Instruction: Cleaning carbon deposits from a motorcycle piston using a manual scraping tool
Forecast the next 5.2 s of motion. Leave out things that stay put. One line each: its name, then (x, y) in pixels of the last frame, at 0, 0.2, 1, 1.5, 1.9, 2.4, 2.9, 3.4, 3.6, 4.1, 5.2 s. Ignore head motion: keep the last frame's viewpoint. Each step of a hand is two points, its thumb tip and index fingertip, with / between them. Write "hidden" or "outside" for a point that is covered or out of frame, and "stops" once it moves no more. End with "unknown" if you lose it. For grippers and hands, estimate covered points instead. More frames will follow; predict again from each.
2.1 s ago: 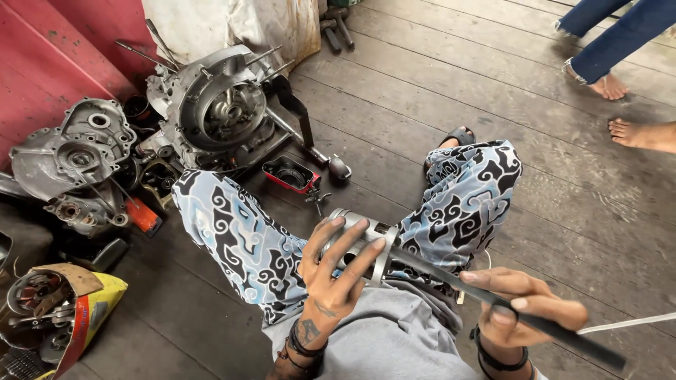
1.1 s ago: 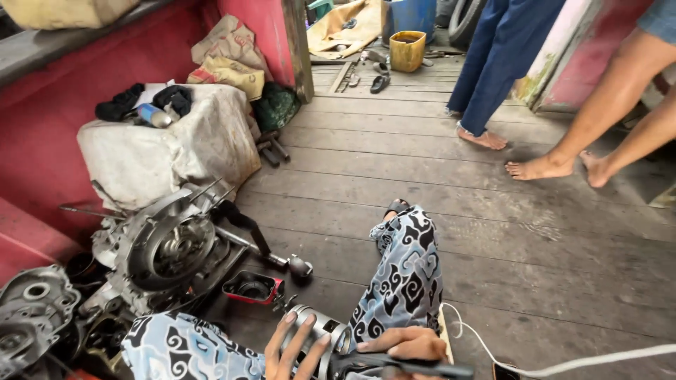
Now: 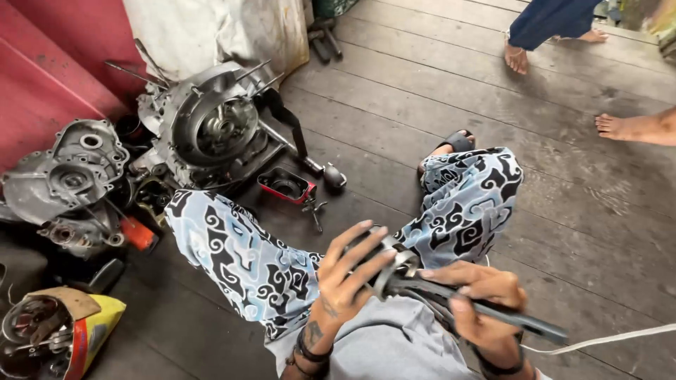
silver metal piston: (380, 260) (383, 263) (382, 265) (377, 272) (371, 275) (372, 270) (380, 275) (388, 284) (388, 283) (386, 284) (364, 271)
black long-handled wire brush: (470, 304) (463, 309) (498, 325) (485, 320) (468, 337) (452, 328) (482, 326) (465, 325) (465, 328) (486, 317) (467, 321)
left hand: (393, 273)/(392, 250) (393, 271)/(398, 253) (397, 271)/(403, 262) (391, 282)/(385, 278) (387, 280)/(378, 280) (392, 272)/(382, 262) (394, 279)/(383, 238) (395, 300)/(393, 246) (403, 306)/(393, 252) (402, 302)/(393, 249) (388, 281)/(366, 242)
right hand: (451, 301)/(470, 293) (439, 305)/(463, 298) (476, 336)/(503, 334) (479, 320)/(499, 310) (464, 353)/(478, 336) (442, 326)/(453, 316) (473, 337)/(501, 316) (437, 324)/(457, 307) (431, 330)/(441, 319) (473, 330)/(487, 314) (456, 330)/(469, 318)

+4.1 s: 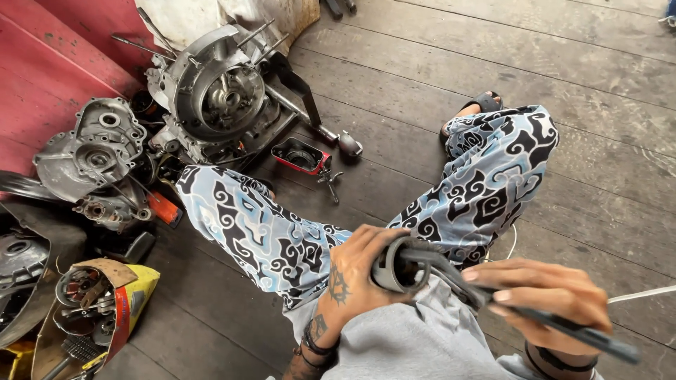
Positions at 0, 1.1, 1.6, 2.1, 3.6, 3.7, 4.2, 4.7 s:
silver metal piston: (398, 264) (374, 251) (381, 263) (389, 275) (397, 275) (395, 274) (394, 277) (400, 288)
black long-handled wire brush: (507, 300) (486, 304) (478, 301) (489, 308) (503, 332) (493, 331) (501, 325) (495, 316)
left hand: (416, 282)/(405, 227) (400, 261)/(375, 222) (402, 289)/(386, 231) (402, 305)/(400, 243) (410, 291)/(409, 248) (407, 289)/(409, 247) (404, 296)/(407, 248) (407, 306)/(416, 257)
right hand: (493, 313)/(508, 298) (473, 313)/(488, 301) (466, 312)/(487, 301) (474, 318)/(494, 319) (481, 339)/(496, 323) (467, 335)/(483, 323) (478, 330)/(496, 319) (464, 323)/(481, 306)

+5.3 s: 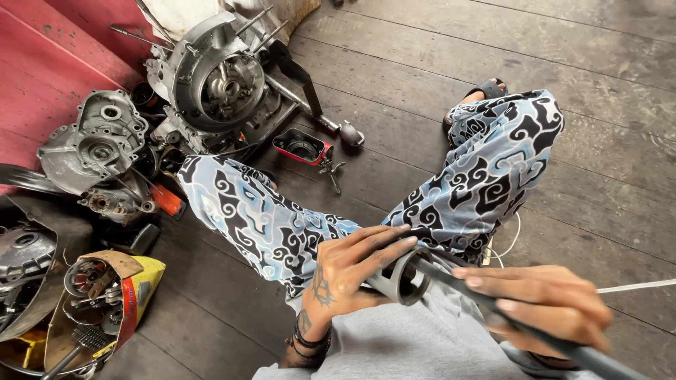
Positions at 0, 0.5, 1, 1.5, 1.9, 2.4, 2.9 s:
silver metal piston: (399, 273) (406, 275) (395, 262) (389, 265) (391, 264) (379, 259) (373, 260)
black long-handled wire brush: (512, 319) (508, 321) (519, 316) (465, 307) (475, 304) (473, 293) (454, 286)
left hand: (408, 291)/(414, 241) (414, 289)/(420, 244) (407, 277)/(407, 236) (384, 283)/(402, 236) (390, 288)/(405, 239) (379, 271)/(391, 239) (384, 270)/(382, 233)
right hand: (490, 327)/(507, 309) (465, 317)/(484, 300) (491, 326)/(498, 305) (444, 315)/(449, 299) (448, 314)/(456, 297) (462, 304)/(458, 278) (427, 300)/(440, 278)

